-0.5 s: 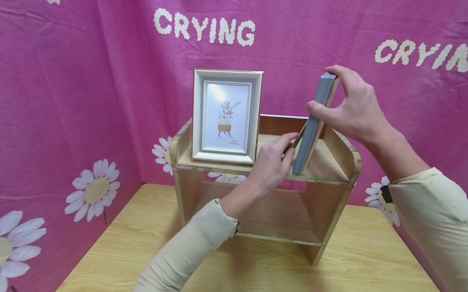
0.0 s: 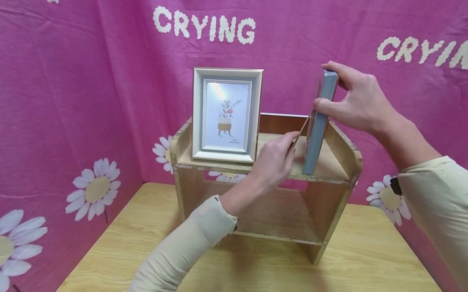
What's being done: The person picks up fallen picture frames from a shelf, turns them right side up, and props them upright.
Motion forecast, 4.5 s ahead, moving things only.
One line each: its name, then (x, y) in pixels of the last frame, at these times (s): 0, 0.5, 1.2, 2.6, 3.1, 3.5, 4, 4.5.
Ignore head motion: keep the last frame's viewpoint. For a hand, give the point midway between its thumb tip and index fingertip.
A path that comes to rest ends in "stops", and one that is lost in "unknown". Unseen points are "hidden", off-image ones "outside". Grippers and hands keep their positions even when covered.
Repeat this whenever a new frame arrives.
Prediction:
left hand: (298, 141) (293, 142) (289, 145) (286, 143) (286, 142) (284, 140) (319, 139) (316, 134)
right hand: (317, 88) (312, 89) (306, 93) (311, 92) (307, 89) unknown

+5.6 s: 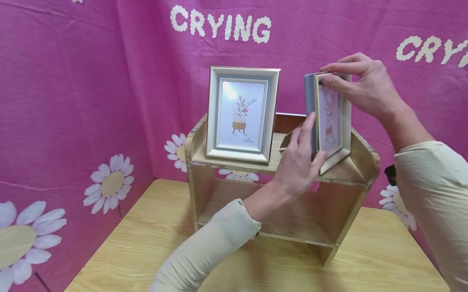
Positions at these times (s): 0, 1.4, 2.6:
left hand: (318, 133) (301, 128) (291, 131)
right hand: (321, 78) (350, 76) (353, 80)

